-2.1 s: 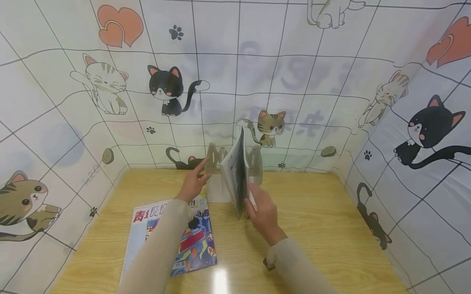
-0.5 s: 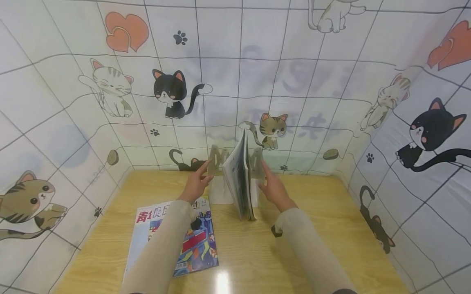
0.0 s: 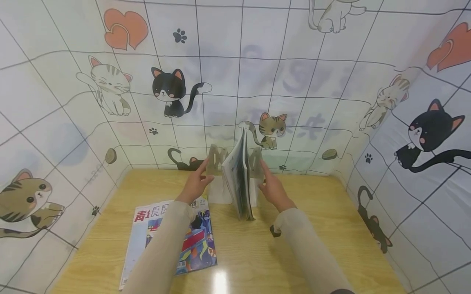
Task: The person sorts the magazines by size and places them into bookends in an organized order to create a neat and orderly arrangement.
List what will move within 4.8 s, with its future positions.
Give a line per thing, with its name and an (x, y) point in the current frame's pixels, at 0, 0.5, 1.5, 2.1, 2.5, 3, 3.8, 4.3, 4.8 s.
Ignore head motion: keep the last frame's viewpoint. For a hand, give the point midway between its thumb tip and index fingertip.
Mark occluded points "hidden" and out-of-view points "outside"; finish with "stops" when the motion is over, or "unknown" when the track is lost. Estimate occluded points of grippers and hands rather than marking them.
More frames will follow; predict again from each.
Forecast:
left hand: (213, 167) (210, 176) (197, 195) (184, 206) (181, 211) (180, 212) (175, 216) (174, 218) (174, 214)

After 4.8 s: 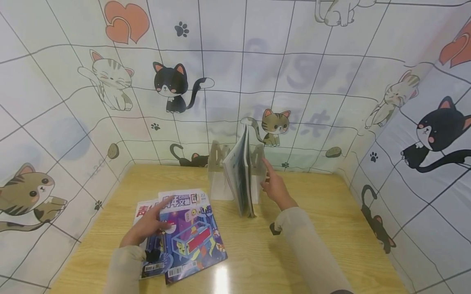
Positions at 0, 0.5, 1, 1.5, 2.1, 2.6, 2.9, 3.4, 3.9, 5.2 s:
purple illustrated magazine: (191, 232) (191, 228) (195, 218) (199, 210) (201, 196) (200, 187) (202, 182) (203, 177) (206, 173) (208, 166)
left hand: (176, 210) (176, 208) (181, 202) (185, 196) (191, 188) (194, 183) (196, 180) (197, 179) (202, 174) (206, 168)

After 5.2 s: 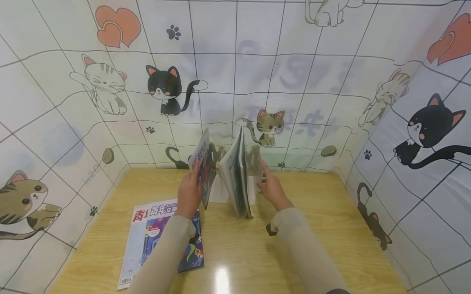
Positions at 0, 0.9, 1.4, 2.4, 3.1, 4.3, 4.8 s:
left hand: (201, 170) (202, 179) (193, 189) (168, 203) (169, 212) (165, 212) (162, 211)

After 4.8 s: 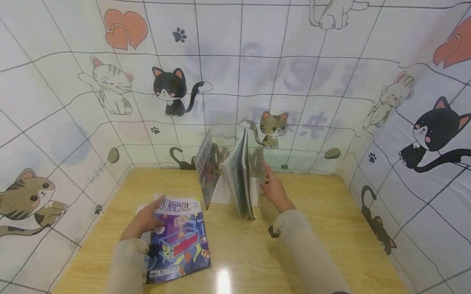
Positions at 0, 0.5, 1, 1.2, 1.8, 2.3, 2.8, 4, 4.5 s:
purple illustrated magazine: (177, 236) (175, 234) (171, 232) (170, 233) (170, 239) (175, 236) (177, 228) (199, 205) (200, 195)
left hand: (165, 211) (165, 208) (157, 206) (157, 206) (162, 209) (168, 207) (171, 203) (185, 195) (189, 192)

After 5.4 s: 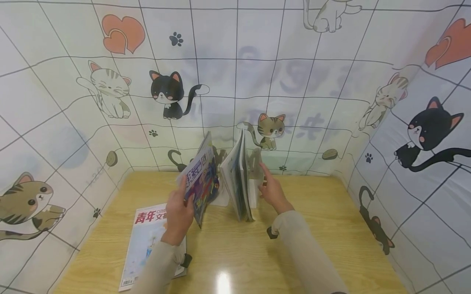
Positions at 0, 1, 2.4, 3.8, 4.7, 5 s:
purple illustrated magazine: (200, 184) (202, 179) (204, 175) stops
left hand: (190, 187) (196, 182) (200, 174) (191, 191) (172, 204) (169, 211)

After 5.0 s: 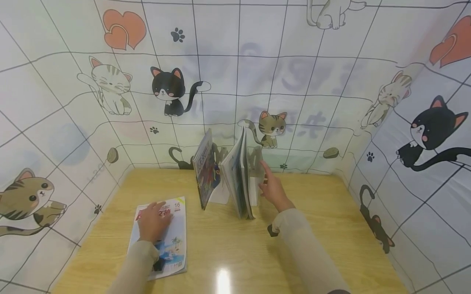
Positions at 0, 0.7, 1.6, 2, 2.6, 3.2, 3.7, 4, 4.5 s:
white and light blue magazine with red title: (156, 238) (158, 237) (165, 243) (166, 245) (158, 245) (164, 244) (170, 240) (173, 235) (180, 221)
left hand: (170, 209) (155, 216) (148, 219) (148, 224) (141, 224) (151, 217) (156, 214) (159, 211) (166, 203)

